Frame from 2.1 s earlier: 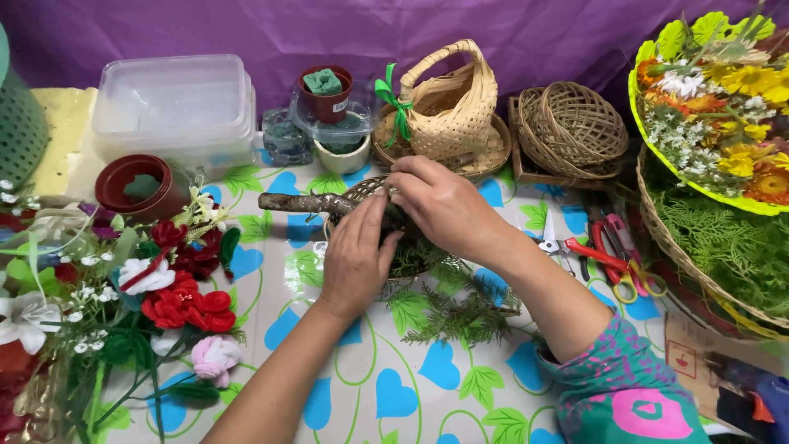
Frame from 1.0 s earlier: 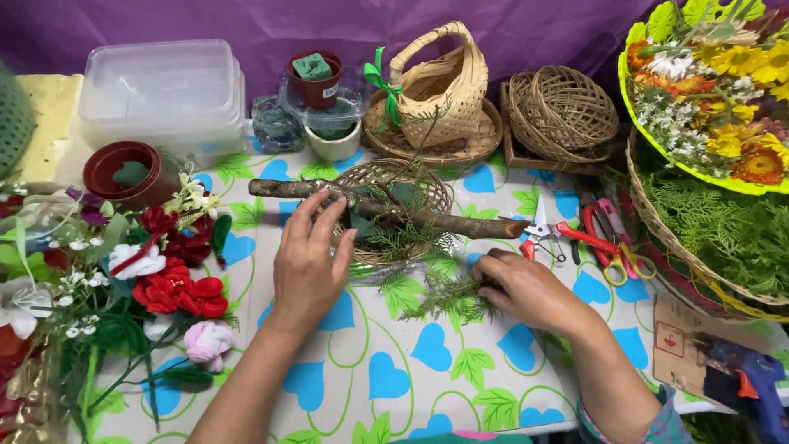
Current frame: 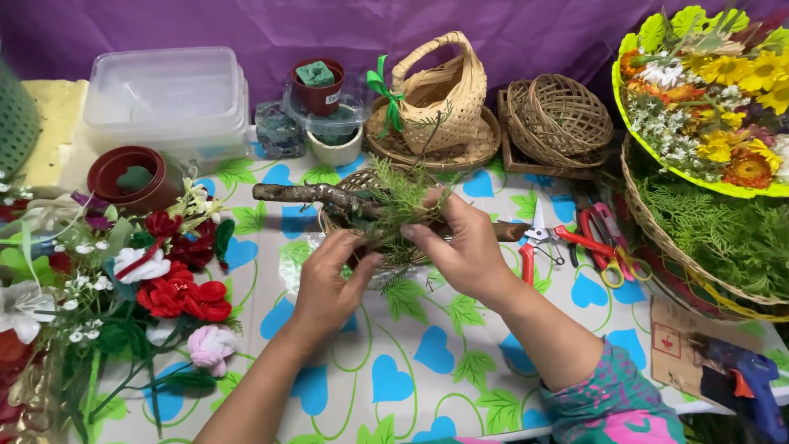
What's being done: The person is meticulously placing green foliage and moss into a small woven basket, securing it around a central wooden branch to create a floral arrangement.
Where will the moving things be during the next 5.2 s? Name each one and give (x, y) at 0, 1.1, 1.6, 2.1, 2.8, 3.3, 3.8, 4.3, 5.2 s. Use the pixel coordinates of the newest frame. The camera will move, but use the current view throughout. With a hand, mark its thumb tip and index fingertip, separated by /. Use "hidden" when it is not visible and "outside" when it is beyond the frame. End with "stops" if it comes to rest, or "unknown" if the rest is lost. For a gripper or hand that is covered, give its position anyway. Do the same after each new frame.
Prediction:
green cypress sprig: (402, 201) (340, 194) (348, 190) (338, 188) (339, 194) (357, 196) (357, 196) (357, 196) (351, 192)
left hand: (379, 255)/(376, 246) (360, 240)/(346, 213) (362, 241)/(346, 212) (363, 243)/(345, 211) (364, 241)/(354, 212) (361, 240)/(355, 210) (376, 248)/(373, 219) (352, 236)/(335, 201) (364, 240)/(357, 220)
right hand: (413, 228)/(420, 207) (361, 208)/(369, 199) (362, 201)/(379, 212) (363, 200)/(367, 206) (364, 204)/(370, 209) (420, 152)/(412, 151) (413, 158)/(406, 153) (404, 180)/(405, 173) (369, 212)/(383, 210)

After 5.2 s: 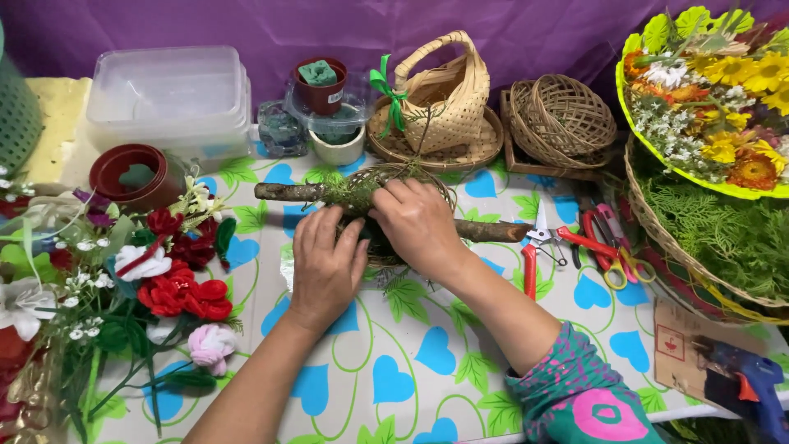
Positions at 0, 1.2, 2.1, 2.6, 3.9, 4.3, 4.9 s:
green cypress sprig: (354, 192) (355, 191) (368, 206) stops
red-handled pruning shears: (549, 242) (549, 242) (549, 242) (549, 242) (512, 244) (510, 247) (523, 229)
left hand: (366, 241)/(360, 221) (371, 239)/(361, 216) (339, 228)/(320, 206) (339, 226)/(319, 203) (328, 225)/(315, 207) (327, 224)/(315, 207) (341, 241)/(330, 219)
right hand: (371, 213)/(385, 210) (378, 224)/(384, 212) (453, 229)/(458, 230) (483, 213)/(479, 200) (526, 239)/(526, 222) (477, 272)/(515, 226) (526, 263)/(539, 217)

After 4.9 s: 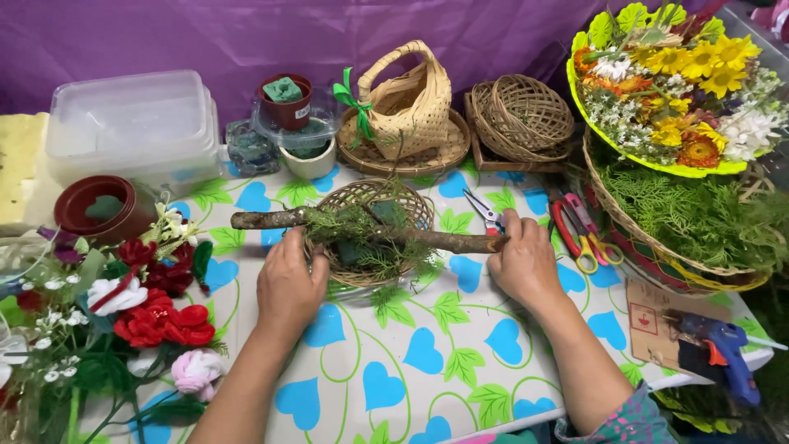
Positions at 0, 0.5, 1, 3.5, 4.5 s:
red-handled pruning shears: (494, 226) (521, 210) (499, 185) (495, 233) (495, 233)
left hand: (317, 254)/(305, 233) (321, 253)/(305, 231) (322, 252)/(295, 245) (547, 371)/(552, 360) outside/(593, 426)
right hand: (500, 258)/(508, 213) (515, 229)/(531, 188) (502, 208)/(493, 156) unknown

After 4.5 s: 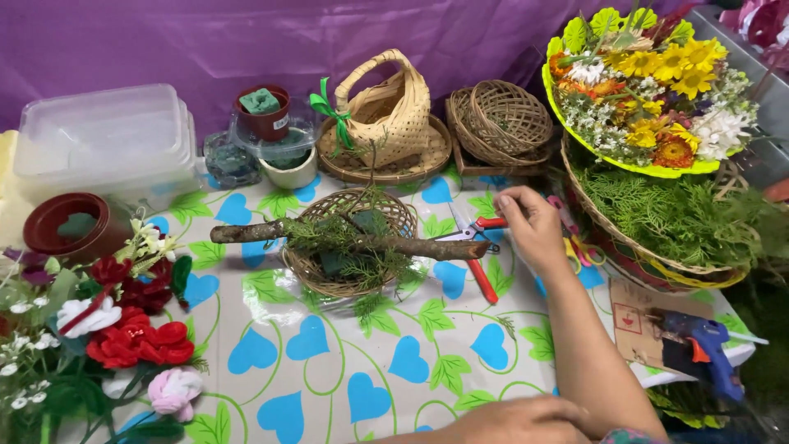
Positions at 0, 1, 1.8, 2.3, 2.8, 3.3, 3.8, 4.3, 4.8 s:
green cypress sprig: hidden hidden hidden hidden (705, 207) (541, 229) (381, 288) (371, 283) (394, 317)
left hand: outside/(580, 426) (327, 277)/(303, 249) (307, 269)/(280, 250) (315, 270)/(292, 245) (319, 274)/(290, 247) (330, 285)/(323, 265) (369, 302)/(383, 300) (340, 293)/(326, 280) (380, 327)/(397, 313)
right hand: (505, 196)/(497, 201) (544, 206)/(540, 200) (701, 218)/(708, 201) (730, 215)/(731, 208) (753, 205)/(741, 194) (588, 217)/(587, 209) (412, 315)/(392, 304) (436, 298)/(417, 291) (441, 359)/(419, 319)

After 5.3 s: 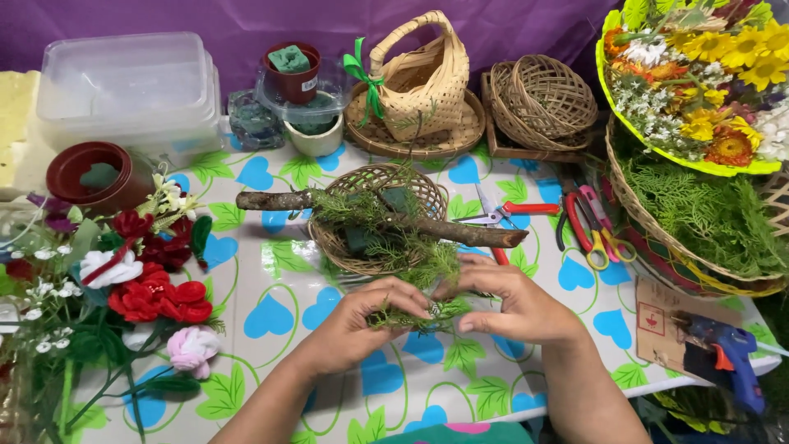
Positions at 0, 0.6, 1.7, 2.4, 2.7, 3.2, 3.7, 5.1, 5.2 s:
green cypress sprig: (417, 302) (417, 297) (449, 138) (396, 194) (391, 203) stops
left hand: (412, 326)/(425, 318) (414, 317)/(417, 302) (383, 279)/(386, 258) (387, 282)/(389, 255) (386, 281)/(391, 254) stops
right hand: (455, 326)/(438, 294) (423, 319)/(426, 303) (444, 166)/(447, 140) (420, 200)/(421, 186) (423, 207)/(421, 196) (427, 210)/(418, 190) (429, 214)/(417, 193) (436, 218)/(413, 191) (436, 216)/(412, 196)

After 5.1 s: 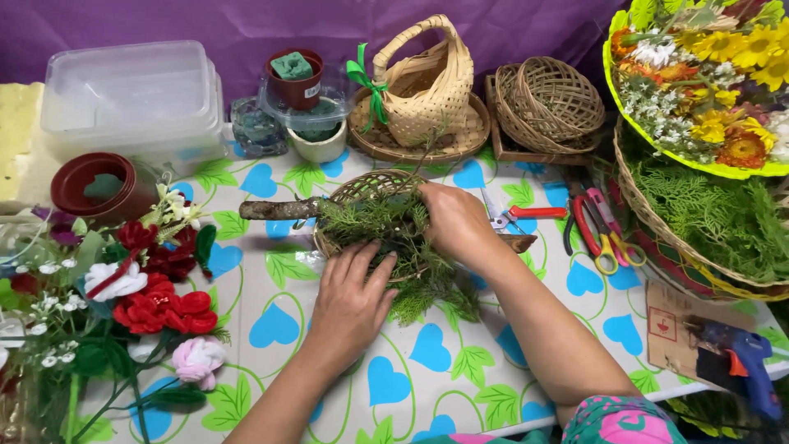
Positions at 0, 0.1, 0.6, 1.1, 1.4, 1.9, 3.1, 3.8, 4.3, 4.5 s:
green cypress sprig: (394, 213) (395, 213) (397, 212) (412, 195) stops
small green foliage sprig: (435, 300) (435, 300) (435, 300) (435, 300) (435, 300) (428, 297) (452, 282) (452, 282) (443, 292) (439, 302)
left hand: (395, 288)/(395, 255) (395, 288)/(395, 255) (393, 288)/(395, 254) (391, 288)/(394, 254) (384, 283)/(389, 250) (384, 281)/(390, 250) (432, 325)/(434, 292) (429, 321)/(430, 302) (409, 311)/(419, 300) (411, 312)/(420, 297)
right hand: (443, 223)/(418, 196) (442, 221)/(418, 201) (443, 225)/(420, 201) (462, 199)/(459, 184) (471, 238)/(467, 225) (457, 301)/(459, 287) (460, 334)/(412, 323) (436, 356)/(411, 333) (457, 287)/(454, 261) (446, 311)/(442, 274)

